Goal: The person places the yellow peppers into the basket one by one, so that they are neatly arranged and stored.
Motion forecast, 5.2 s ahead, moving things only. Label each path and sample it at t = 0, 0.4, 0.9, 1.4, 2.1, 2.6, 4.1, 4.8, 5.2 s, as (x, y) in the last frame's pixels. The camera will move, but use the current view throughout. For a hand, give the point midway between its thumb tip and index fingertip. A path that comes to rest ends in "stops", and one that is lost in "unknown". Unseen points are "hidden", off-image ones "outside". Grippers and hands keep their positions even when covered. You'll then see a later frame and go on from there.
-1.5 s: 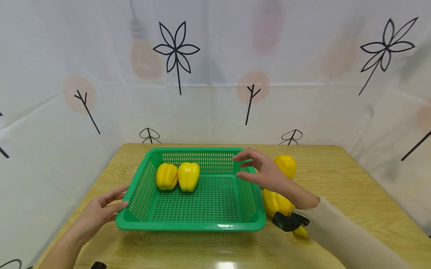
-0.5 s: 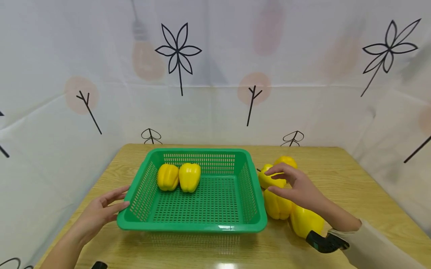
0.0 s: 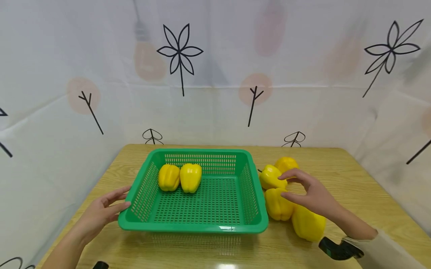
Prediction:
yellow bell pepper: (308, 222) (308, 222) (308, 222) (308, 220) (309, 218) (310, 210) (285, 187) (270, 181) (261, 178)
right hand: (287, 187) (296, 196) (307, 207) (313, 217) (314, 215) (316, 205) (292, 182) (276, 177) (268, 174)

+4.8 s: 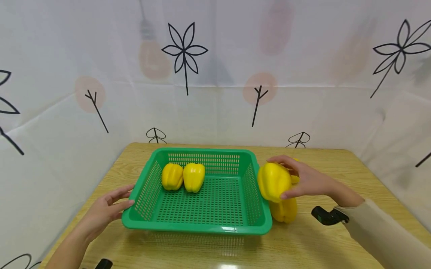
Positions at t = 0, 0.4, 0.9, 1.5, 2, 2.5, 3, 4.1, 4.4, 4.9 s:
yellow bell pepper: (275, 182) (266, 179) (256, 175) (241, 171) (233, 167) (224, 165) (218, 166) (219, 180) stops
right hand: (281, 178) (272, 175) (261, 171) (246, 168) (237, 163) (228, 162) (221, 164) (218, 176) (224, 168) (232, 160)

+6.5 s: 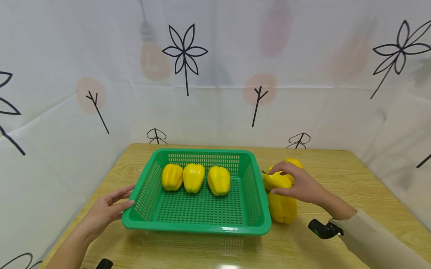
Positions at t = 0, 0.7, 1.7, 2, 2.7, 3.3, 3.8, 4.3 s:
yellow bell pepper: (283, 207) (283, 207) (282, 207) (282, 207) (284, 192) (280, 179) (270, 174) (254, 171)
right hand: (277, 185) (287, 199) (288, 206) (288, 205) (291, 190) (286, 178) (276, 172) (261, 169)

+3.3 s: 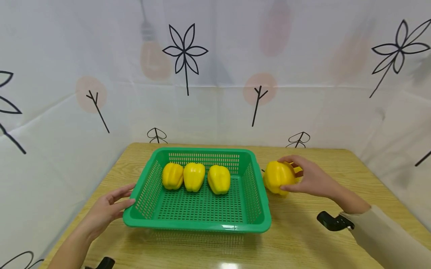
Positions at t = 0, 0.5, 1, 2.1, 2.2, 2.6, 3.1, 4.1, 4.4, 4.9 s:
yellow bell pepper: (280, 177) (270, 172) (254, 169) (221, 168) (220, 168) (210, 170) (197, 181) (181, 204) (177, 204) (167, 202)
right hand: (286, 176) (276, 171) (261, 167) (227, 167) (225, 168) (215, 169) (201, 181) (187, 203) (186, 199) (178, 194)

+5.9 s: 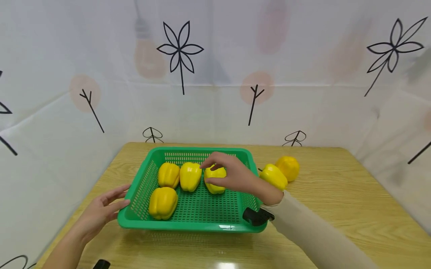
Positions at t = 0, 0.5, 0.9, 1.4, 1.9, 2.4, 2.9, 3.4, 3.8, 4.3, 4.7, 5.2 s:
yellow bell pepper: (273, 177) (273, 177) (273, 177) (273, 177) (273, 178) (271, 181) (270, 182) (270, 182) (273, 179) (277, 173) (278, 170) (274, 166)
right hand: (210, 176) (233, 173) (251, 172) (267, 174) (276, 176) (280, 177) (278, 184) (279, 185) (282, 182) (287, 177) (290, 173) (287, 170)

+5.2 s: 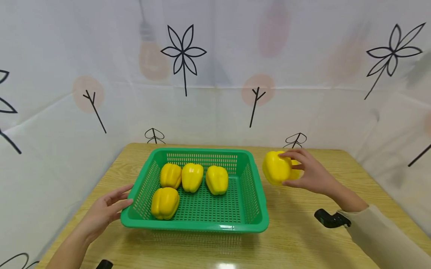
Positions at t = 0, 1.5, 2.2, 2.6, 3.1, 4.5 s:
yellow bell pepper: (277, 167) (233, 161) (211, 168) (202, 179) (197, 200) (190, 207)
right hand: (289, 171) (243, 164) (220, 170) (210, 181) (203, 201) (227, 175)

